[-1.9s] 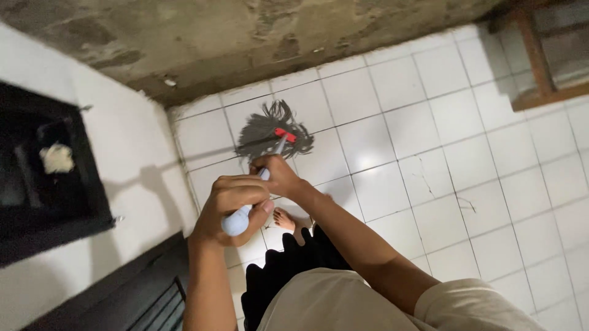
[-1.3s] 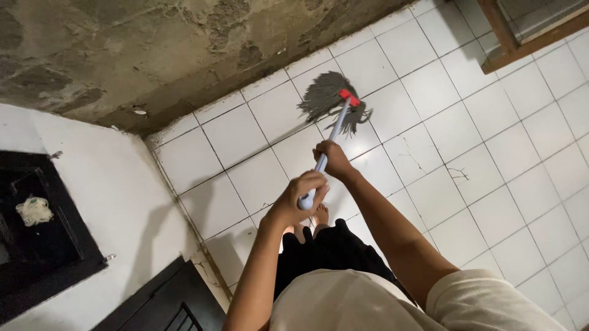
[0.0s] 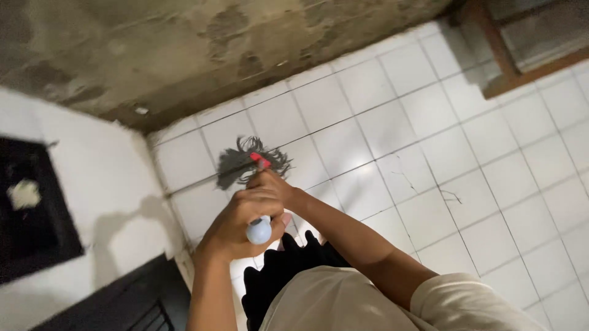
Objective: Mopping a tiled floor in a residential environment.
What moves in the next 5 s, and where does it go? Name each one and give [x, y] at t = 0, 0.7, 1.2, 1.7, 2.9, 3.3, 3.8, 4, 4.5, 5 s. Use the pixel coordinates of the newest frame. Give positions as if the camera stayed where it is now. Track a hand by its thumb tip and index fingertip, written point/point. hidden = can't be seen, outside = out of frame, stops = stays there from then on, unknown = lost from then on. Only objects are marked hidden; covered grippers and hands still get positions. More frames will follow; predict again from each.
string mop with pale blue handle and red clamp: [260, 167] [398, 116] [433, 146] [418, 116] [452, 155] [465, 136] [467, 186] [452, 202] [332, 236] [349, 246]
left hand: [285, 219]/[268, 224] [406, 169]/[401, 174] [460, 129]/[455, 139] [447, 146]/[430, 156] [469, 119]/[455, 141] [475, 158]/[466, 162] [453, 172]/[441, 188] [423, 202]/[412, 216] [337, 301]/[323, 315] [360, 325]/outside
right hand: [250, 200]/[257, 198] [360, 147]/[365, 148] [369, 164]/[372, 160] [364, 130]/[372, 140] [389, 141]/[389, 151] [407, 136]/[411, 148] [407, 170]/[407, 178] [391, 190]/[394, 198] [289, 235]/[302, 243] [310, 256]/[322, 255]

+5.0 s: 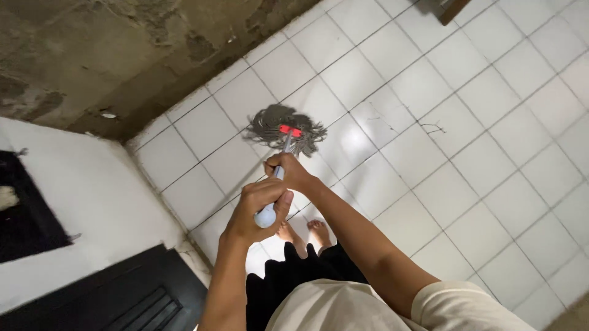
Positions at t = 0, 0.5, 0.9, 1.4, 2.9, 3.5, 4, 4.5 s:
string mop with pale blue handle and red clamp: [287, 146] [308, 160] [228, 239] outside outside [299, 313] [385, 242] [338, 324]
left hand: [292, 194]/[280, 206] [304, 224]/[296, 232] [226, 313]/[225, 320] outside outside outside [385, 328]/[387, 326] outside
right hand: [268, 180]/[279, 176] [288, 183]/[302, 184] [222, 259]/[237, 253] outside/[200, 321] outside [285, 324]/[290, 318] [349, 251]/[360, 252] outside/[320, 327]

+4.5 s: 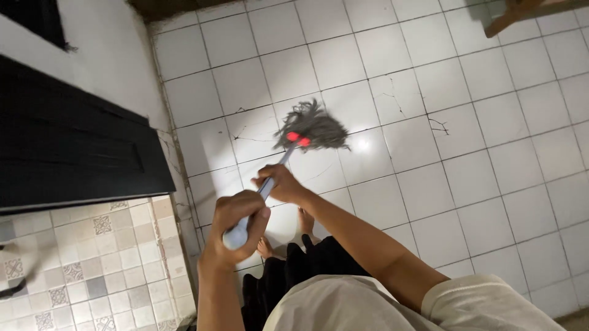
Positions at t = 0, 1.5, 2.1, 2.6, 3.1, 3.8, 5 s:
string mop with pale blue handle and red clamp: [286, 156] [316, 193] [185, 240] [241, 223] [380, 191] [333, 204] [419, 183]
left hand: [266, 209]/[261, 214] [265, 257]/[267, 253] [164, 311]/[147, 325] [270, 305]/[257, 309] [364, 261]/[355, 263] [363, 275]/[344, 287] [420, 258]/[407, 262]
right hand: [254, 180]/[267, 184] [285, 200]/[294, 206] [173, 255]/[177, 247] [234, 236]/[234, 234] [342, 205]/[347, 207] [298, 218]/[306, 220] [368, 186]/[374, 196]

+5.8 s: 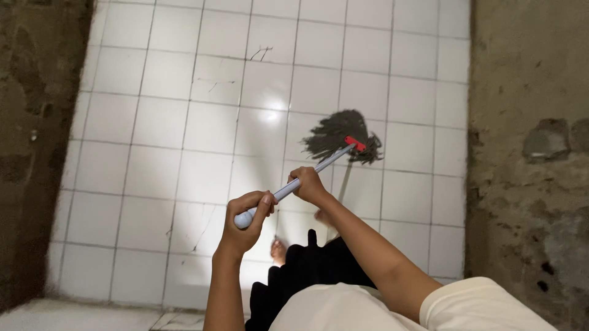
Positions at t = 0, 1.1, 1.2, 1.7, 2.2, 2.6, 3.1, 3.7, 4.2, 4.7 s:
string mop with pale blue handle and red clamp: [328, 161] [315, 244] [337, 247] [337, 279] outside outside outside outside outside outside
left hand: [269, 195]/[275, 207] [286, 314]/[281, 320] [313, 314]/[303, 319] outside outside outside outside outside outside outside
right hand: [289, 184]/[291, 184] [278, 252]/[281, 250] [299, 253]/[303, 250] [297, 275]/[301, 276] outside outside outside outside outside outside

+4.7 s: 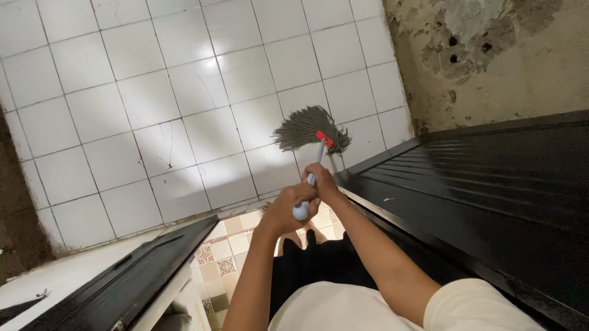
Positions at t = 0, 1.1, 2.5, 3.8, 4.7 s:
string mop with pale blue handle and red clamp: [319, 155] [298, 140] [292, 144] [292, 151] [213, 166]
left hand: [315, 203]/[315, 201] [289, 192]/[290, 190] [289, 196]/[287, 194] [285, 196]/[284, 194] [246, 224]/[242, 222]
right hand: [303, 178]/[306, 176] [282, 170]/[284, 169] [277, 164]/[277, 172] [276, 172]/[277, 175] [224, 192]/[231, 192]

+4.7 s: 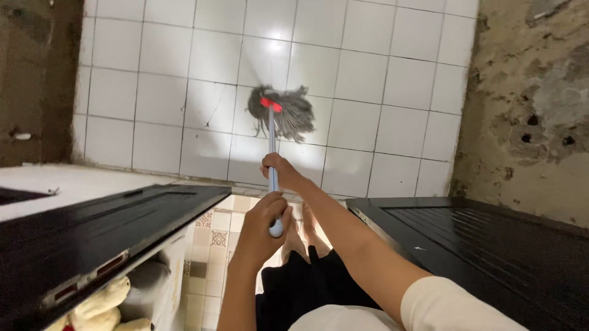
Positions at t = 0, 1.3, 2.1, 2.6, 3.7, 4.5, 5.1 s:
string mop with pale blue handle and red clamp: [271, 140] [192, 212] [302, 243] [229, 232] [335, 238] [207, 218] [322, 225]
left hand: [291, 211]/[287, 207] [187, 289]/[184, 290] [264, 296]/[267, 287] [210, 293]/[206, 295] [301, 286]/[303, 278] [233, 286]/[235, 280] [282, 301]/[282, 297]
right hand: [263, 169]/[270, 171] [196, 228]/[201, 229] [278, 248]/[285, 244] [220, 236]/[225, 238] [303, 239]/[309, 236] [213, 225]/[217, 221] [294, 226]/[298, 229]

